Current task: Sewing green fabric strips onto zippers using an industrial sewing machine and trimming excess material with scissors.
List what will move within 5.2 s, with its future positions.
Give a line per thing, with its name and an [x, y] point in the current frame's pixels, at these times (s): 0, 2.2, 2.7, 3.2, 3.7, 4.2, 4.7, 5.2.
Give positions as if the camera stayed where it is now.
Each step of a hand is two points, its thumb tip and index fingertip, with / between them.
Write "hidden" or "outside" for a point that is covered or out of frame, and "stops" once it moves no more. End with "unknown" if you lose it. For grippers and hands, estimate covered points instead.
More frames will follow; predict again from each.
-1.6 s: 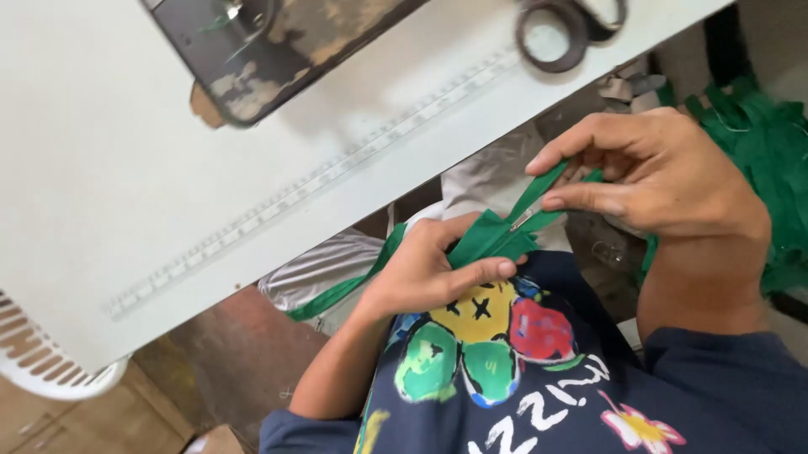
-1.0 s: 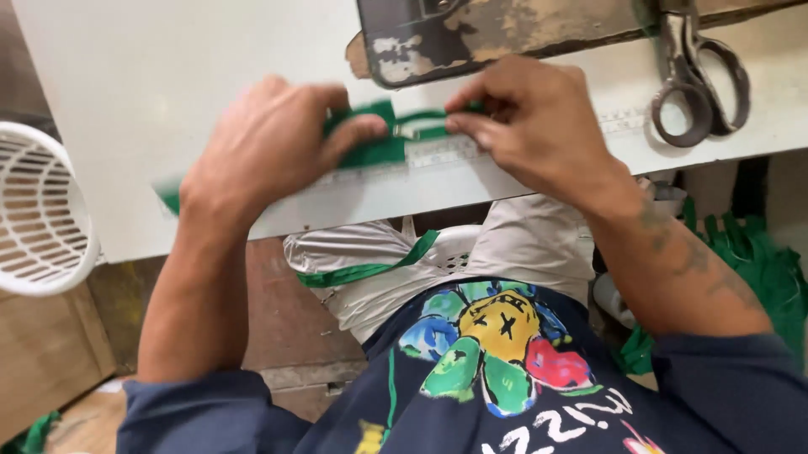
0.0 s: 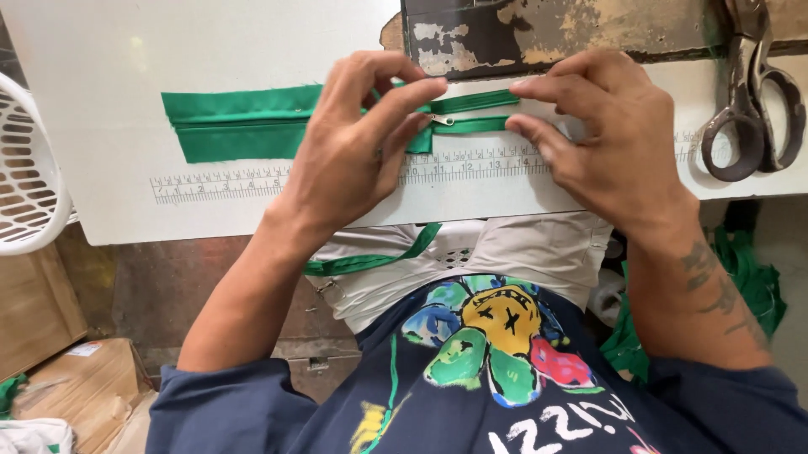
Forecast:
green zipper with fabric panels: [322, 122] [350, 134] [355, 127] [373, 138] [384, 134] [381, 133] [433, 145] [438, 154]
left hand: [421, 114]/[439, 84] [432, 117]/[406, 135] [428, 116]/[417, 123] [555, 122]/[521, 98] [551, 109]/[516, 102] [532, 90]/[509, 85] [579, 213]/[553, 194] [562, 233]/[569, 228]

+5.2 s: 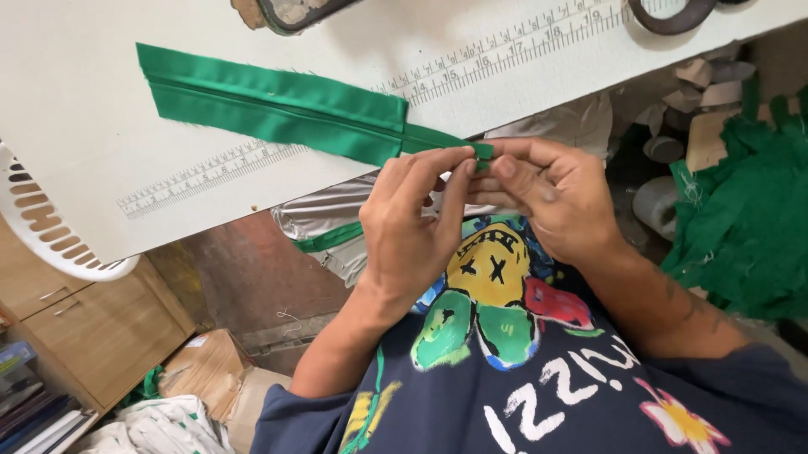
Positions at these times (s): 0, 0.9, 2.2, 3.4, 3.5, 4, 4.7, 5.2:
green zipper with fabric panels: [316, 113] [252, 107] [244, 94] [216, 102] [219, 101] [226, 102] [231, 103] [220, 98]
left hand: [467, 164]/[470, 156] [299, 93]/[291, 107] [292, 94]/[266, 95] [296, 63]/[265, 29] [258, 86]/[239, 60] [241, 93]/[245, 70] [252, 93]/[251, 72] [286, 73]/[271, 21]
right hand: [500, 167]/[485, 148] [390, 50]/[401, 62] [381, 4]/[391, 8] [383, 30]/[382, 15] [385, 29]/[382, 12] [279, 81]/[293, 74] [355, 13]/[379, 33] outside

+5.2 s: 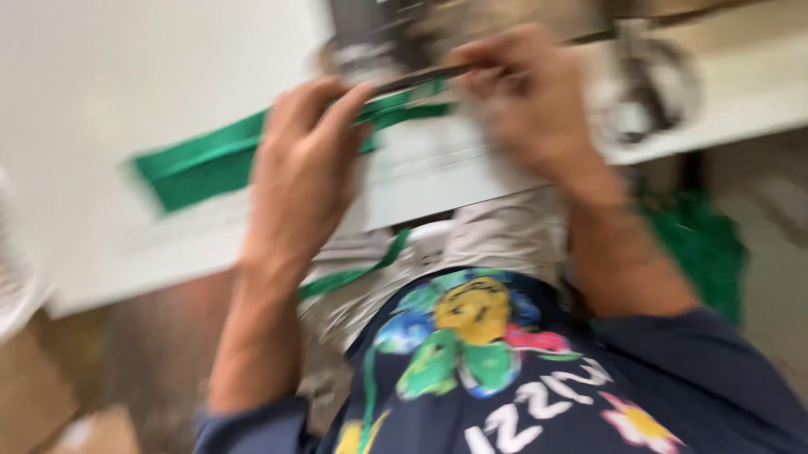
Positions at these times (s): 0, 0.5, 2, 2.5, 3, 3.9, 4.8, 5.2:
green zipper with fabric panels: [290, 139] [292, 135] [225, 90] [231, 82] [233, 84] [222, 72] [220, 84] [221, 84]
left hand: [359, 127]/[367, 86] [410, 116]/[427, 98] [362, 71]/[365, 64] [351, 54]/[357, 49] [365, 39]/[354, 42] [364, 25]/[353, 32] [333, 65]/outside [329, 64]/outside
right hand: [469, 79]/[463, 61] [437, 119]/[435, 88] [401, 54]/[406, 46] [411, 1]/[421, 2] [405, 5]/outside outside/[438, 12] [340, 29]/[352, 31] [355, 21]/[362, 32]

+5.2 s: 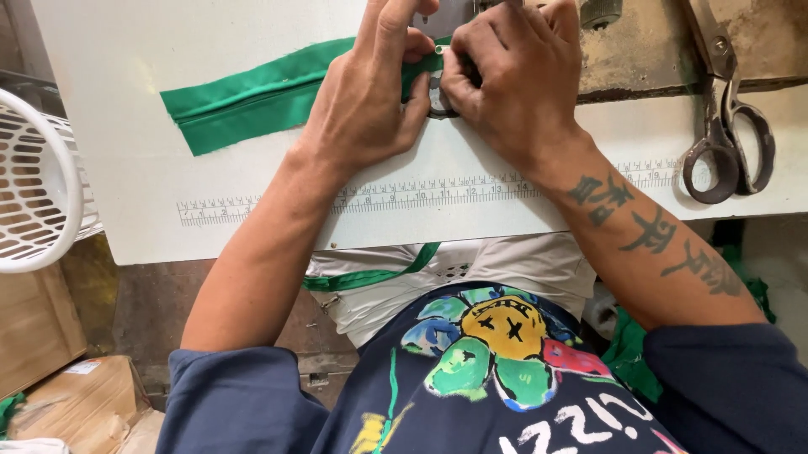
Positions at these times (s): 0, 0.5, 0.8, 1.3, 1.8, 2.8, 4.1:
green zipper with fabric panels: [318, 83] [318, 86] [319, 84] [319, 82] [321, 83] [248, 147] [323, 83]
narrow green fabric strip: [376, 276] [376, 276] [376, 276] [376, 276] [376, 276] [376, 276] [318, 179]
left hand: [420, 77]/outside [416, 78]/outside [414, 76]/outside [411, 76]/[438, 9] [430, 76]/[436, 61] [397, 166]/[396, 146] [430, 21]/[431, 42]
right hand: [454, 39]/[459, 52] [437, 47]/[460, 51] [450, 45]/[467, 53] [461, 43]/[469, 49] [490, 51]/[501, 59] unknown

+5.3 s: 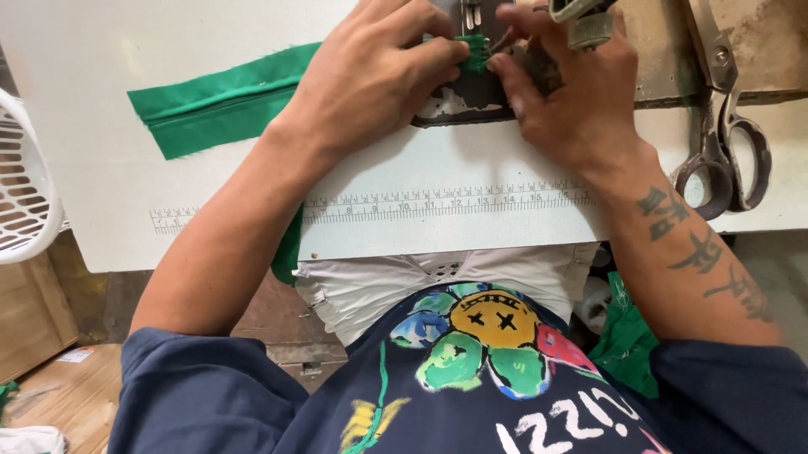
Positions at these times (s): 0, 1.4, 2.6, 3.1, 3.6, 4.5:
green zipper with fabric panels: [303, 86] [303, 81] [298, 85] [307, 80] [309, 72] [308, 70]
left hand: [455, 57]/[455, 47] [454, 46]/[457, 46] [451, 57]/[461, 52] [456, 52]/[456, 50] [461, 35]/[457, 34] [456, 26]/[453, 35]
right hand: [498, 59]/[498, 26] [486, 53]/[502, 45] [468, 89]/[478, 54] [464, 90]/[483, 43] [471, 74]/[484, 27] [497, 21]/[502, 16]

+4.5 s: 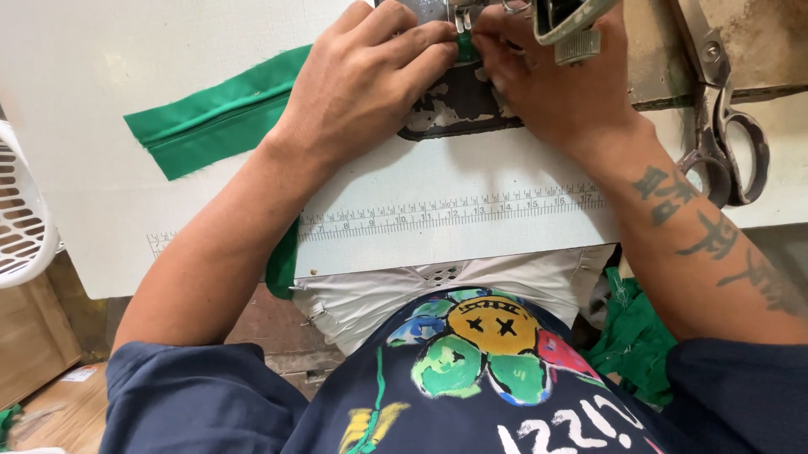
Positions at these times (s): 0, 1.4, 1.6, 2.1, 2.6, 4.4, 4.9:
green zipper with fabric panels: [293, 93] [285, 95] [287, 94] [290, 92] [287, 92] [278, 84] [280, 83]
left hand: [439, 43]/[436, 52] [431, 44]/[434, 50] [431, 46]/[437, 47] [434, 42]/[434, 50] [431, 42]/[438, 47] [420, 53]/[432, 50] [420, 47]/[430, 50]

